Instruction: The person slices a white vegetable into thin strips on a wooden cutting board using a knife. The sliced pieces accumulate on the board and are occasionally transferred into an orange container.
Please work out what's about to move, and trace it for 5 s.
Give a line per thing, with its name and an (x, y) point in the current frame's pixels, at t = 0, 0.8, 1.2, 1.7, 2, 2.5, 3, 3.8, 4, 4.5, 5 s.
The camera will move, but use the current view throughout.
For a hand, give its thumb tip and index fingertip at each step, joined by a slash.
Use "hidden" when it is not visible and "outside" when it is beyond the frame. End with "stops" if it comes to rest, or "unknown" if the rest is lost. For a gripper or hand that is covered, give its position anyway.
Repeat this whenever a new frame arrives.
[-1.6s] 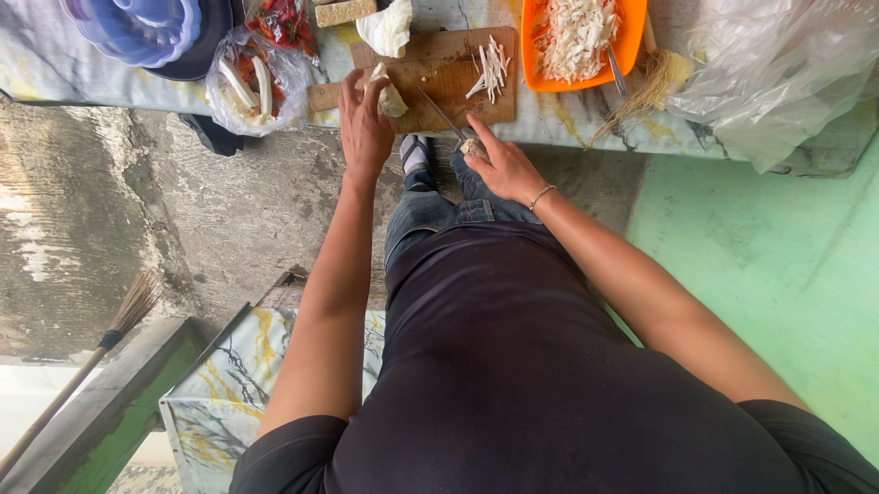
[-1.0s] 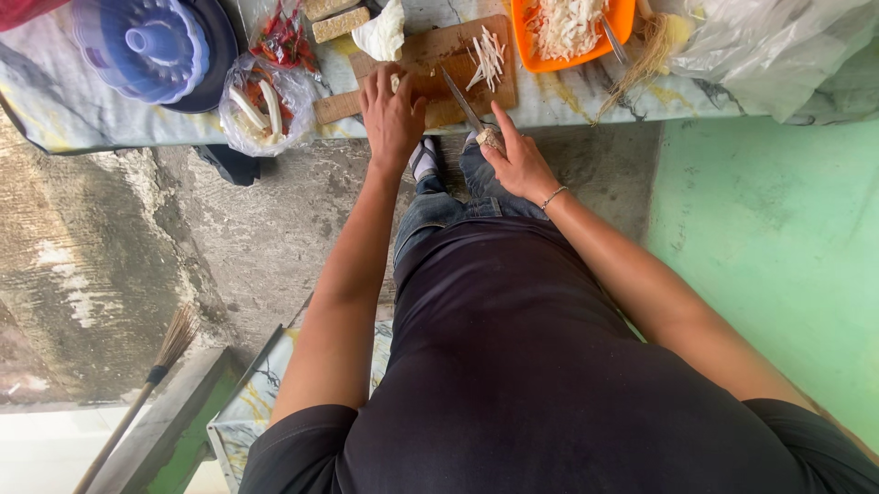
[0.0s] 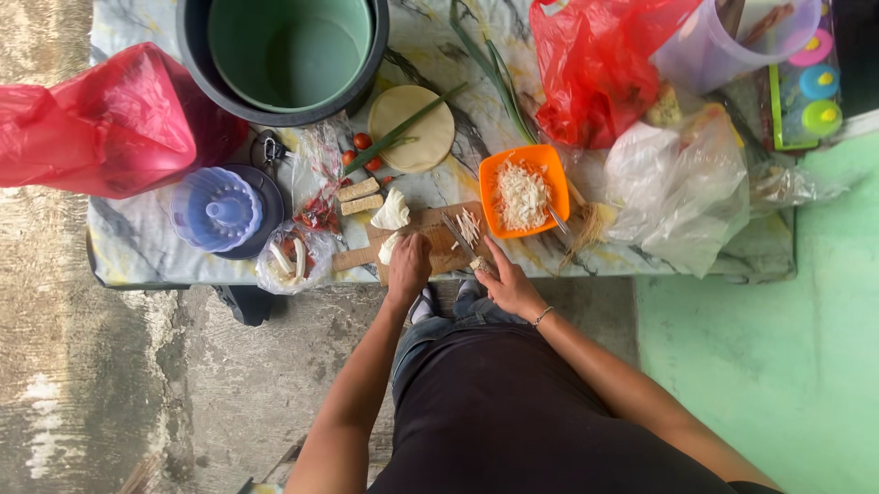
kitchen knife with a pale wrapped handle: (467, 248) (312, 256) (273, 262) (339, 246) (408, 251) (438, 252) (445, 248) (431, 236) stops
white cabbage wedge: (390, 248) (390, 248) (390, 248) (390, 248) (390, 248) (405, 230) (411, 239) (405, 227) (409, 230) (408, 242) (405, 254)
left hand: (427, 244)/(424, 246) (225, 262)/(226, 264) (239, 264)/(234, 264) (264, 261)/(263, 261) (344, 268)/(340, 248) (402, 248)/(389, 230) (419, 250)/(393, 213) (405, 240)/(382, 212) (389, 231)/(396, 213) (404, 245)/(397, 213) (397, 256)/(385, 223)
right hand: (477, 274)/(486, 235) (331, 283)/(333, 233) (284, 288)/(293, 241) (343, 282)/(366, 240) (407, 279)/(431, 240) (446, 282)/(455, 243) (449, 274)/(460, 236) (431, 261)/(448, 226) stops

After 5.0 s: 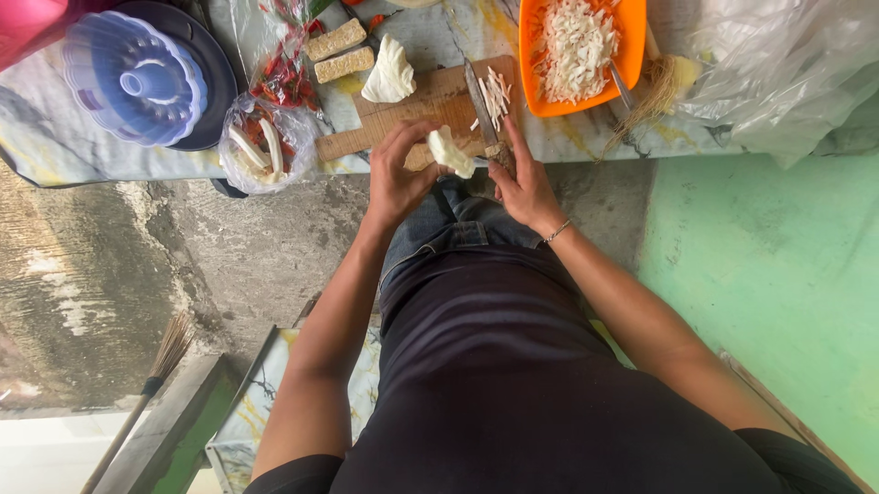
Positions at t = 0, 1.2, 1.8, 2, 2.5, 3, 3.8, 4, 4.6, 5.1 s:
kitchen knife with a pale wrapped handle: (488, 129) (479, 149) (472, 147) (467, 147) (473, 144) (465, 150) (465, 142) (465, 143) (456, 116) (481, 139)
white cabbage wedge: (450, 152) (441, 130) (447, 120) (445, 116) (440, 111) (431, 118) (442, 112) stops
left hand: (457, 167)/(440, 124) (433, 145)/(453, 131) (450, 141)/(446, 122) stops
right hand: (488, 164)/(508, 114) (484, 184)/(499, 136) (472, 179)/(485, 135) (468, 184)/(479, 140) (475, 182)/(484, 138) (469, 185)/(476, 140) (470, 182)/(475, 139) (473, 185)/(474, 143) (458, 162)/(461, 118) (486, 181)/(489, 140)

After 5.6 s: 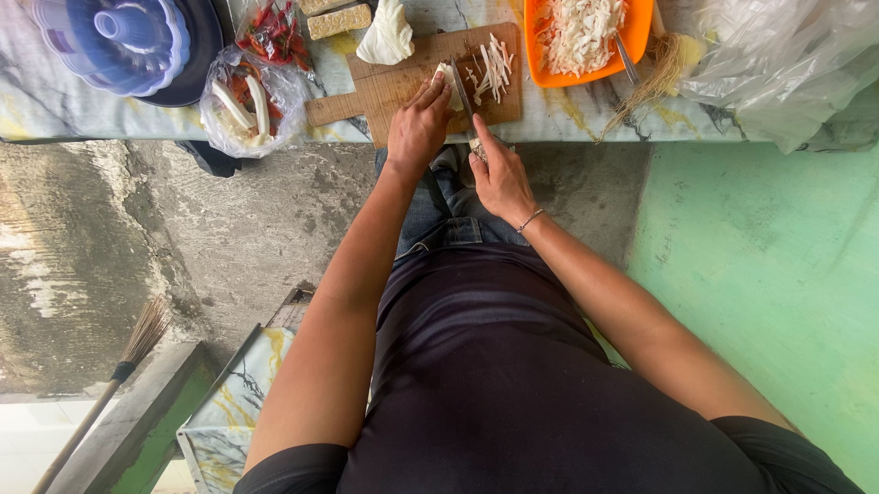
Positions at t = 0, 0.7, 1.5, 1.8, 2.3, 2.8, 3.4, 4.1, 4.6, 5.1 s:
kitchen knife with a pale wrapped handle: (468, 114) (461, 87) (474, 110) (468, 110) (462, 88) (474, 118) (486, 98) (495, 127) (484, 115) (478, 107)
left hand: (451, 111)/(447, 85) (449, 114)/(451, 88) (449, 108)/(451, 82) (450, 108)/(452, 81) (453, 110)/(455, 89) (450, 109)/(452, 88) (479, 113)/(465, 86) (457, 107)/(458, 99) stops
right hand: (471, 154)/(479, 110) (464, 133)/(468, 83) (476, 151)/(484, 105) (469, 154)/(476, 108) (463, 135)/(467, 86) (480, 165)/(483, 122) (484, 137)/(494, 95) (503, 168)/(506, 129) (489, 158)/(491, 117) (479, 145)/(481, 105)

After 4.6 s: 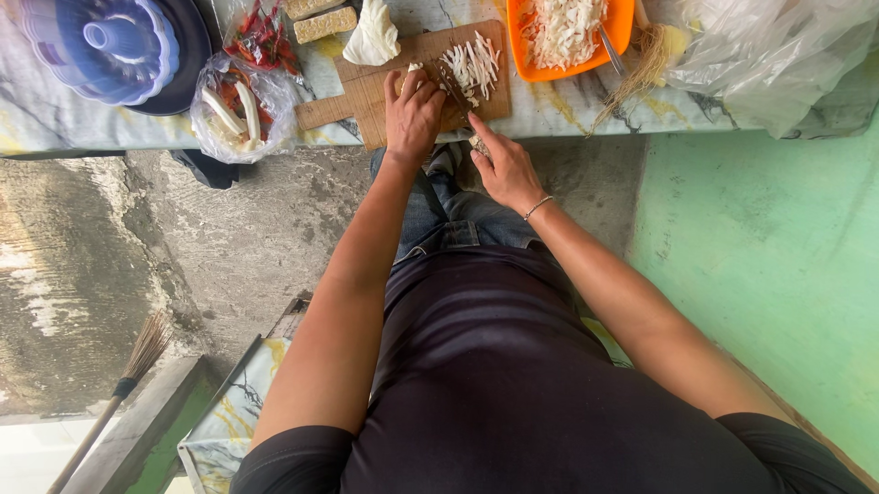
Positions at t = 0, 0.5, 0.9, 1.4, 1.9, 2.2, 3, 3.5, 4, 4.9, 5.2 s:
kitchen knife with a pale wrapped handle: (464, 110) (459, 102) (471, 113) (456, 107) (473, 113) (464, 116) (458, 107) (486, 135) (492, 94) (483, 122) (490, 103)
left hand: (438, 101)/(440, 96) (441, 101)/(438, 97) (439, 98)/(440, 91) (438, 98)/(436, 95) (437, 99)/(438, 92) (437, 95)/(427, 82) (432, 96)/(427, 84) (425, 107)/(415, 75) (423, 111)/(410, 78) (427, 113)/(418, 81) (428, 115)/(418, 84)
right hand: (472, 152)/(471, 111) (462, 140)/(461, 100) (479, 152)/(480, 112) (464, 147)/(461, 106) (482, 155)/(483, 114) (473, 158)/(472, 117) (467, 144)/(467, 105) (504, 164)/(511, 140) (510, 122)/(515, 96) (505, 146)/(506, 120) (502, 135)/(505, 105)

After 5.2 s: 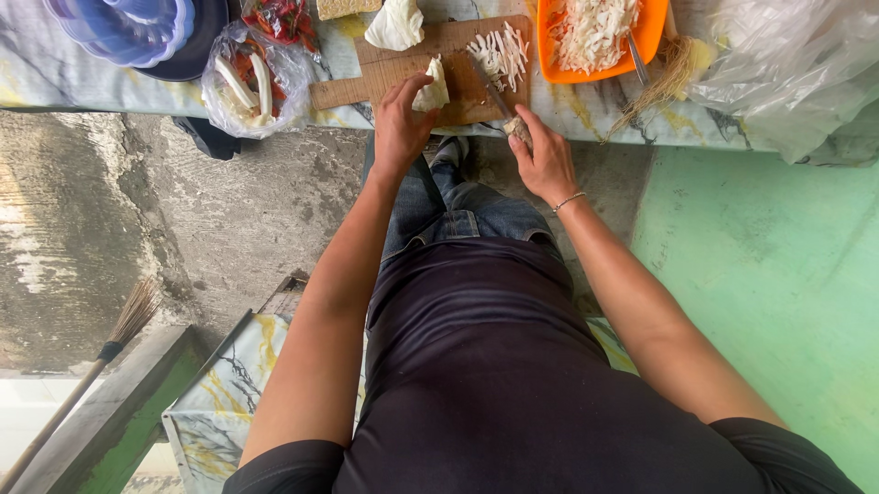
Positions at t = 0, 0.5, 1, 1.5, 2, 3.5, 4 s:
kitchen knife with a pale wrapped handle: (500, 103) (478, 96) (456, 93) (450, 100) (452, 100) (445, 91) (450, 100)
right hand: (509, 136)/(515, 106) (481, 135)/(488, 94) (461, 144)/(468, 95) (457, 145)/(460, 97) (461, 147)/(462, 100) (453, 140)/(453, 91) (460, 147)/(459, 100)

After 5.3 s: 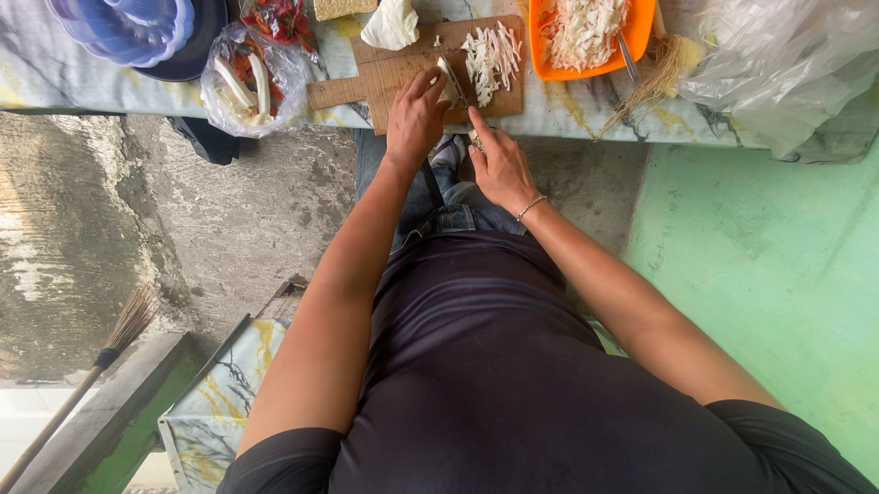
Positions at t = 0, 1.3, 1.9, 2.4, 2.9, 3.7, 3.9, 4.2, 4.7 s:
kitchen knife with a pale wrapped handle: (464, 104) (449, 84) (473, 122) (462, 100) (460, 98) (477, 110) (482, 120) (500, 116) (504, 122)
left hand: (446, 105)/(444, 77) (444, 107)/(444, 78) (444, 106)/(442, 80) (441, 104)/(439, 76) (443, 106)/(445, 78) (439, 102)/(432, 73) (444, 86)/(436, 53) (438, 67)/(438, 37) (450, 61)/(463, 37)
right hand: (472, 150)/(474, 106) (457, 125)/(455, 78) (479, 161)/(479, 118) (466, 141)/(469, 98) (466, 141)/(469, 96) (478, 149)/(483, 104) (485, 149)/(492, 102) (500, 154)/(507, 115) (502, 161)/(511, 124)

